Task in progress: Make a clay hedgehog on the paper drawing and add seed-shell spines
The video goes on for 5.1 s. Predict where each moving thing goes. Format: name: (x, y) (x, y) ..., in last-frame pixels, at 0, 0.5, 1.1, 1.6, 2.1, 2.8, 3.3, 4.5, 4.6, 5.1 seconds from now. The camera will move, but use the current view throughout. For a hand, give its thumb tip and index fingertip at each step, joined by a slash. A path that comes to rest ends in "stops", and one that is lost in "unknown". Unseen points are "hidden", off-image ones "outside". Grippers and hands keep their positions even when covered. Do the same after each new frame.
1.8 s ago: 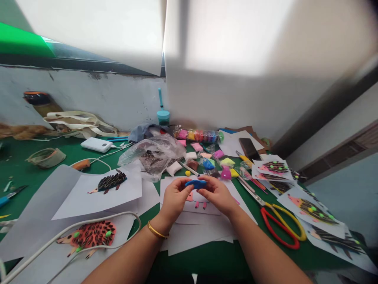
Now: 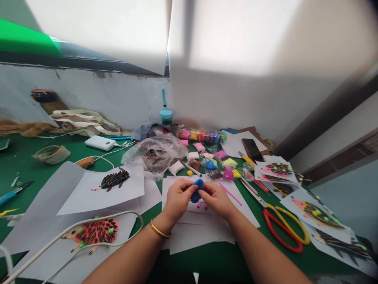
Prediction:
flattened blue clay piece: (197, 190) (197, 192) (198, 192) (202, 188) (198, 188) (196, 189) (197, 189) (199, 187) (198, 188) (201, 198)
right hand: (197, 191)/(194, 191) (196, 191)/(194, 190) (196, 193)/(195, 195) (199, 190)/(197, 187) (201, 189)/(198, 186) (200, 189)/(199, 190) (202, 187)/(199, 181) (201, 188)/(199, 181) (200, 188)/(199, 182) (198, 189)/(198, 191)

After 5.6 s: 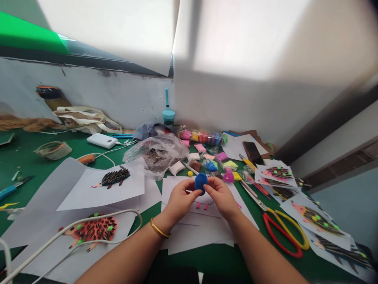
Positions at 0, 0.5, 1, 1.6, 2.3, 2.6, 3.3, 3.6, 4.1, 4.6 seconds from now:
flattened blue clay piece: (201, 184) (205, 184) (202, 186) (201, 194) (201, 193) (199, 192) (199, 194) (198, 196) stops
left hand: (203, 191)/(201, 184) (200, 186)/(197, 180) (201, 189)/(194, 179) (203, 192)/(200, 191) (200, 187)/(199, 188) (198, 185)/(198, 181) (198, 186)/(198, 190) (199, 186)/(199, 189) (199, 187)/(198, 191) (197, 183)/(196, 182)
right hand: (203, 185)/(203, 183) (207, 183)/(208, 179) (203, 185)/(204, 183) (202, 187)/(200, 189) (204, 185)/(200, 187) (202, 187)/(203, 187) (199, 194)/(200, 180) (198, 196)/(199, 177) (198, 195)/(198, 175) (198, 192)/(197, 190)

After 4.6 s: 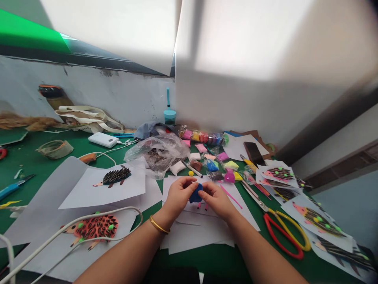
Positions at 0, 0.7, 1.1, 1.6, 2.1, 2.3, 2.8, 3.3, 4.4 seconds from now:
flattened blue clay piece: (197, 193) (198, 195) (195, 189) (197, 186) (203, 190) (200, 195) (200, 201) (202, 185) (205, 183)
left hand: (198, 183)/(197, 182) (202, 188)/(198, 185) (200, 186)/(194, 178) (202, 189)/(194, 174) (204, 192)/(199, 180) (202, 189)/(199, 184) (200, 187)/(200, 189) (204, 189)/(199, 186) (201, 187)/(200, 182)
right hand: (199, 191)/(198, 189) (201, 187)/(198, 188) (202, 187)/(201, 176) (201, 188)/(201, 177) (201, 187)/(202, 187) (198, 191)/(200, 194) (196, 195)/(196, 197) (201, 188)/(201, 181) (200, 189)/(203, 180)

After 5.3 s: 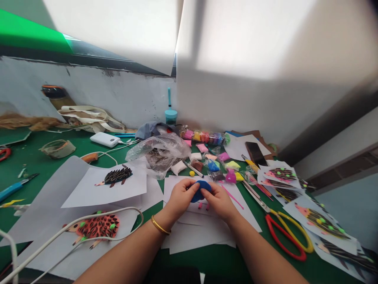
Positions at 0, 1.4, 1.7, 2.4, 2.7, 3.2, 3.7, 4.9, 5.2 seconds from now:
left hand: (201, 185)/(201, 186) (194, 176)/(196, 177) (200, 182)/(196, 181) (201, 186)/(194, 174) (202, 189)/(196, 176) (190, 194)/(192, 190) (192, 202)/(195, 193) (193, 188)/(198, 184) (190, 185)/(195, 182)
right hand: (200, 190)/(198, 189) (206, 188)/(207, 185) (205, 189)/(204, 187) (209, 183)/(204, 179) (204, 187)/(202, 187) (206, 189)/(204, 189) (205, 190)/(202, 188) (212, 190)/(208, 186) (212, 189)/(209, 186)

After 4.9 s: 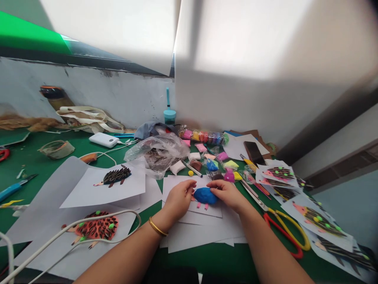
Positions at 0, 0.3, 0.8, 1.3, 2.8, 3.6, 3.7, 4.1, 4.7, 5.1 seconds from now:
flattened blue clay piece: (205, 195) (205, 194) (206, 195) (206, 194) (207, 192) (210, 189) (209, 189) (209, 187) (211, 189) (212, 189)
red and yellow scissors: (273, 219) (273, 219) (273, 219) (273, 219) (273, 219) (273, 219) (273, 219) (273, 219) (276, 220) (243, 220)
left hand: (192, 188)/(197, 184) (189, 184)/(193, 182) (194, 195)/(196, 186) (198, 206)/(200, 193) (209, 190)/(209, 189) (211, 189)/(208, 175) (209, 181)/(207, 174) (214, 187)/(210, 184) (216, 187)/(215, 182) (216, 186)/(214, 182)
right hand: (210, 190)/(207, 186) (211, 189)/(207, 186) (216, 186)/(209, 182) (214, 188)/(207, 184) (214, 186)/(209, 183) (216, 184)/(216, 183) (216, 183)/(216, 182) (243, 197)/(242, 187) (276, 228)/(275, 208) (247, 228)/(231, 210)

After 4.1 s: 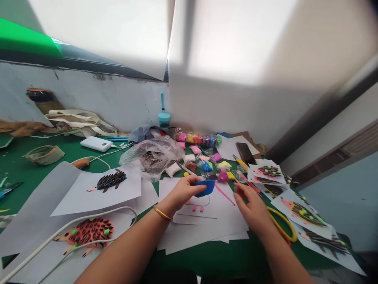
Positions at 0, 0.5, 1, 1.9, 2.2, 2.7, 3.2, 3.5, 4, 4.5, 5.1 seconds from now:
flattened blue clay piece: (204, 188) (206, 190) (207, 190) (207, 189) (207, 190) (205, 195) (203, 203) (202, 197) (193, 190) (189, 185) (187, 181)
red and yellow scissors: (269, 215) (267, 216) (237, 218) (232, 222) (230, 224) (242, 231) (250, 232) (253, 215) (250, 214) (257, 214) (257, 214)
small blue clay scrap: hidden hidden hidden hidden hidden hidden (218, 193) (225, 190) (225, 190) hidden hidden
left hand: (209, 188)/(205, 185) (211, 187)/(210, 183) (210, 186)/(209, 183) (210, 186)/(208, 183) (212, 187)/(208, 184) (212, 194)/(208, 191) (210, 203)/(209, 201) (208, 196)/(207, 194) (198, 184)/(195, 184) (192, 178)/(190, 178) (187, 173)/(185, 173)
right hand: (236, 196)/(235, 186) (267, 223)/(266, 205) (240, 225)/(226, 208) unknown

